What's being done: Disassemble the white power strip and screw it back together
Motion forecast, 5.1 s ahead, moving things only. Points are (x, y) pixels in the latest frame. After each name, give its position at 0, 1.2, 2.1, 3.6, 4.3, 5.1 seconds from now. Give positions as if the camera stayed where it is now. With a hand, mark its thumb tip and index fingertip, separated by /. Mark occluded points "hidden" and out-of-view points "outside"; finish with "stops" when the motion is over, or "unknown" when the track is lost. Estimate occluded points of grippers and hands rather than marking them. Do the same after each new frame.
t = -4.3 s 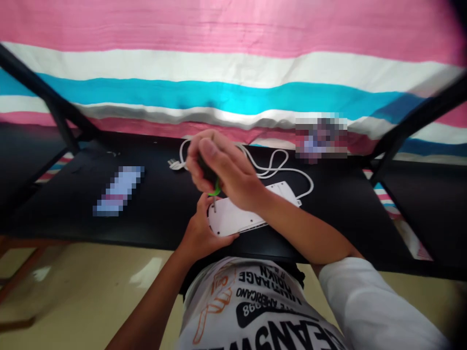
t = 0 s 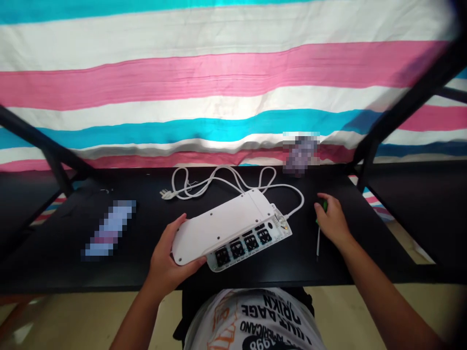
green and black screwdriver: (321, 222) (327, 244) stops
white power strip back cover: (223, 226) (201, 224) (200, 226) (202, 222) (206, 238) (206, 238)
left hand: (203, 253)/(186, 217) (176, 239)/(177, 238) (180, 242)/(170, 223) (188, 243)/(172, 219) (236, 213)/(234, 205) (229, 211)/(230, 206)
right hand: (315, 203)/(316, 196) (238, 207)/(237, 207) (250, 209)/(255, 210) (266, 197)/(267, 201) stops

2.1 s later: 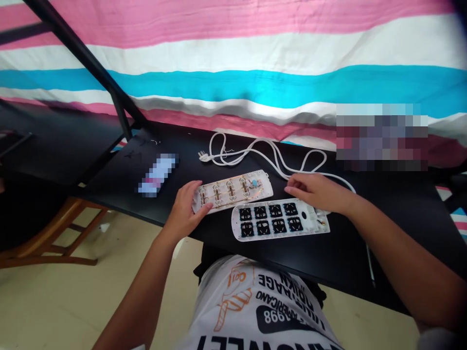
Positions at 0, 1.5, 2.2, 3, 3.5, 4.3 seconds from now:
left hand: (209, 202)/(202, 182) (215, 205)/(204, 180) (268, 190)/(268, 182) (262, 186)/(263, 182) (245, 169)/(247, 166) (242, 196)/(236, 196)
right hand: (286, 190)/(290, 193) (305, 182)/(304, 186) stops

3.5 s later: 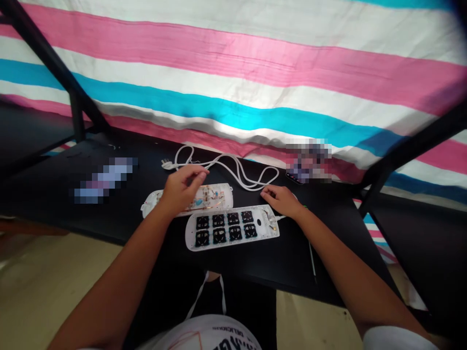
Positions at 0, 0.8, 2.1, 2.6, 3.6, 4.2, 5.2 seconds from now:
small blue switch button: hidden hidden hidden (254, 192) hidden (261, 203) (266, 199)
left hand: (204, 174)/(208, 173) (202, 203)/(197, 205) (201, 193)/(202, 193) (253, 194)/(259, 192) (261, 203)/(259, 203) (261, 202)/(261, 203) (257, 200)/(258, 202)
right hand: (263, 195)/(264, 199) (263, 195)/(263, 198) (263, 195)/(264, 198) (267, 192)/(266, 197) (260, 209)/(262, 205) (260, 210)/(264, 208) (266, 206)/(268, 205)

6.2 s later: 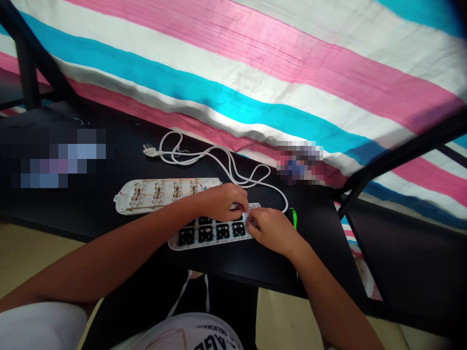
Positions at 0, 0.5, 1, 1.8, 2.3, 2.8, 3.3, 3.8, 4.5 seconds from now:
left hand: (240, 211)/(247, 216) (236, 216)/(249, 224) (238, 215)/(251, 221) (241, 220)/(248, 227) (243, 232)/(250, 214) (245, 204)/(248, 196) (93, 187)/(91, 176) (117, 199)/(126, 194) (118, 200)/(123, 195)
right hand: (250, 223)/(252, 225) (252, 226)/(251, 225) (260, 215)/(253, 215) (256, 224)/(257, 228) (253, 226)/(254, 227) (251, 225)/(248, 222) (252, 213)/(251, 219) (220, 194)/(224, 199) (222, 192)/(224, 192)

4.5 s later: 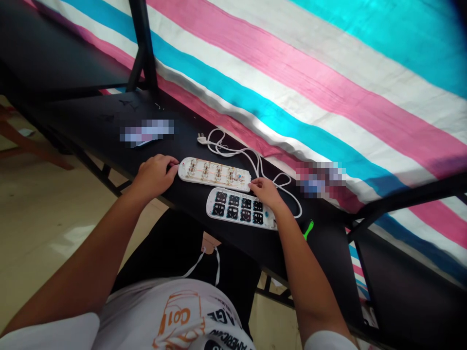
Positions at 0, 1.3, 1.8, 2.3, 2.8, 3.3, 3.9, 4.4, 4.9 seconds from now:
white power strip back cover: (215, 175) (215, 179) (219, 175) (222, 172) (234, 175) (236, 188) (240, 186) (248, 205) (249, 210)
left hand: (178, 166)/(178, 165) (177, 179)/(178, 175) (178, 174)/(178, 172) (181, 172)/(182, 174) (192, 172)/(192, 174) (195, 180)/(196, 179) (195, 181)/(196, 178) (203, 199)/(206, 197) (205, 206)/(208, 206)
right hand: (249, 185)/(250, 185) (253, 185)/(251, 185) (255, 177)/(255, 175) (259, 175)/(261, 169) (267, 179)/(268, 175) (272, 189)/(269, 185) (276, 187)/(276, 176) (289, 209)/(284, 191) (287, 217)/(283, 199)

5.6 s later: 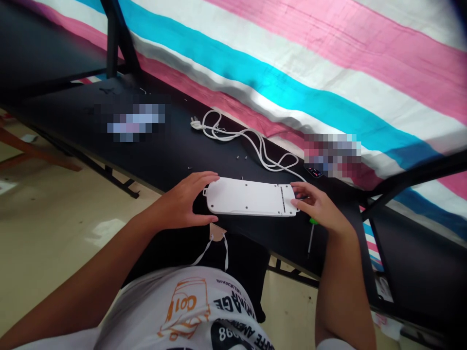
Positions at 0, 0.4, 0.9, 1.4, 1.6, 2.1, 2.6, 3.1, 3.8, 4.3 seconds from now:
white power strip back cover: (250, 197) (250, 196) (240, 193) stops
white power strip socket housing with cord: (249, 213) (250, 210) (239, 205) (238, 204) stops
left hand: (215, 217)/(220, 180) (221, 214)/(226, 177) (213, 205)/(222, 169) (212, 204)/(220, 167) (212, 204)/(219, 167) (212, 205)/(221, 167) (212, 205)/(220, 167) (214, 206)/(221, 169) (216, 206)/(222, 171) (215, 202)/(224, 171)
right hand: (291, 201)/(290, 186) (282, 219)/(281, 183) (269, 221)/(270, 185) (268, 217)/(272, 182) (268, 218)/(272, 181) (268, 220)/(273, 178) (265, 218)/(272, 177) (264, 219)/(268, 184) (262, 223)/(267, 185) (255, 220)/(262, 182)

